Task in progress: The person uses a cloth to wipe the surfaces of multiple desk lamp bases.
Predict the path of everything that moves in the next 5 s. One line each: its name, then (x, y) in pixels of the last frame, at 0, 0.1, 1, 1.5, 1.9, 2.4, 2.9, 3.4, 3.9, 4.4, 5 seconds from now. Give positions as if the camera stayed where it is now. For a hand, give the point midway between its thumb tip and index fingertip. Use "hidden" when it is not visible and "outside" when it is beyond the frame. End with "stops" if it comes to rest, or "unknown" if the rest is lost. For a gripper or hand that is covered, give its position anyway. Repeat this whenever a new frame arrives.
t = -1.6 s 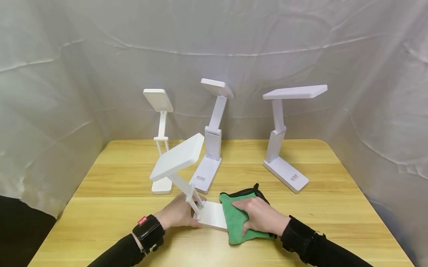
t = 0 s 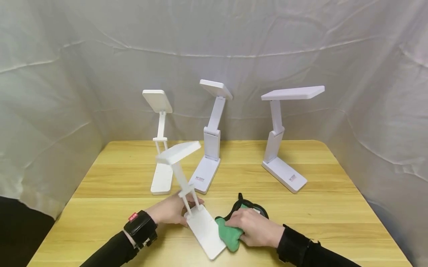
white folding desk lamp: (187, 192) (191, 187) (191, 186) (169, 192) (135, 194) (117, 155) (116, 141) stops
white folding desk lamp: (160, 139) (160, 139) (160, 139) (160, 139) (160, 139) (160, 139) (160, 139) (160, 139) (160, 139) (160, 139) (163, 160)
green cloth with black trim: (236, 225) (232, 229) (233, 214) (227, 215) (226, 215) (227, 217) (227, 217) (228, 215) (229, 212) (234, 212) (237, 211)
left hand: (197, 214) (194, 209) (197, 217) (179, 223) (146, 224) (128, 185) (128, 171) (127, 168) (129, 160) (167, 147) (173, 174)
right hand: (232, 230) (227, 236) (227, 206) (221, 207) (221, 207) (221, 208) (222, 209) (223, 206) (226, 202) (230, 200) (234, 199)

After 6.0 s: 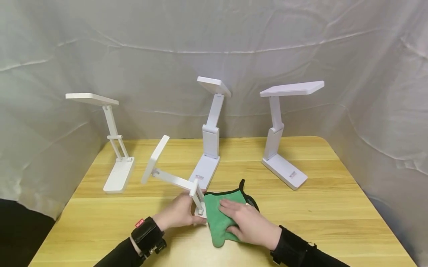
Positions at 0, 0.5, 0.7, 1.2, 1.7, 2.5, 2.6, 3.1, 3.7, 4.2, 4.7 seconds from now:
green cloth with black trim: (227, 214) (233, 211) (221, 210) (230, 210) (238, 213) (231, 211) (224, 209) (238, 212) (237, 212) (227, 212) (225, 209)
right hand: (224, 218) (225, 213) (213, 212) (223, 210) (231, 213) (224, 210) (216, 210) (230, 211) (230, 213) (221, 216) (217, 211)

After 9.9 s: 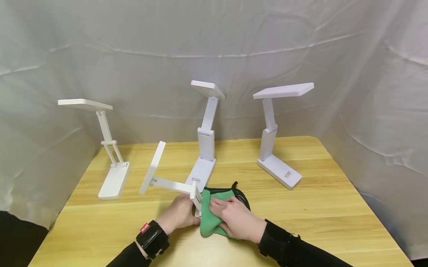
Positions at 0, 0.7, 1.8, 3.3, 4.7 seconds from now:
green cloth with black trim: (223, 211) (225, 212) (235, 209) (238, 210) (244, 206)
right hand: (215, 216) (219, 216) (229, 211) (231, 207) (239, 205)

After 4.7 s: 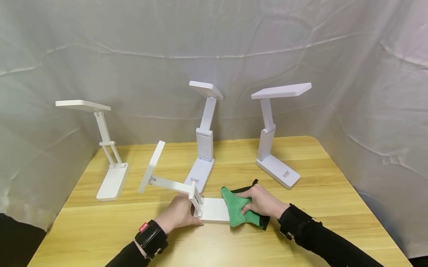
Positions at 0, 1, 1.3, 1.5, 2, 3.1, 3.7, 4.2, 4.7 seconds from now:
green cloth with black trim: (243, 206) (243, 215) (243, 213) (242, 217) (242, 219) (240, 222) (239, 225) (239, 228) (224, 230)
right hand: (238, 205) (237, 217) (238, 212) (235, 218) (235, 218) (234, 221) (231, 225) (232, 224) (215, 222)

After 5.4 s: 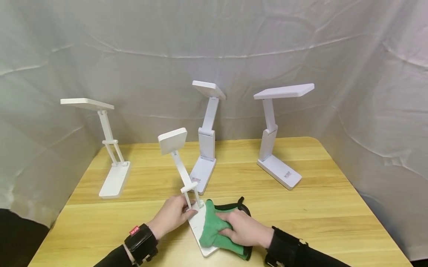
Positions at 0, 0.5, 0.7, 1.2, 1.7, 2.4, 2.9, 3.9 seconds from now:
green cloth with black trim: (225, 228) (220, 214) (229, 224) (224, 219) (221, 215) (226, 217) (226, 221) (229, 226)
right hand: (216, 222) (213, 208) (218, 219) (216, 213) (214, 211) (219, 218) (221, 220) (220, 222)

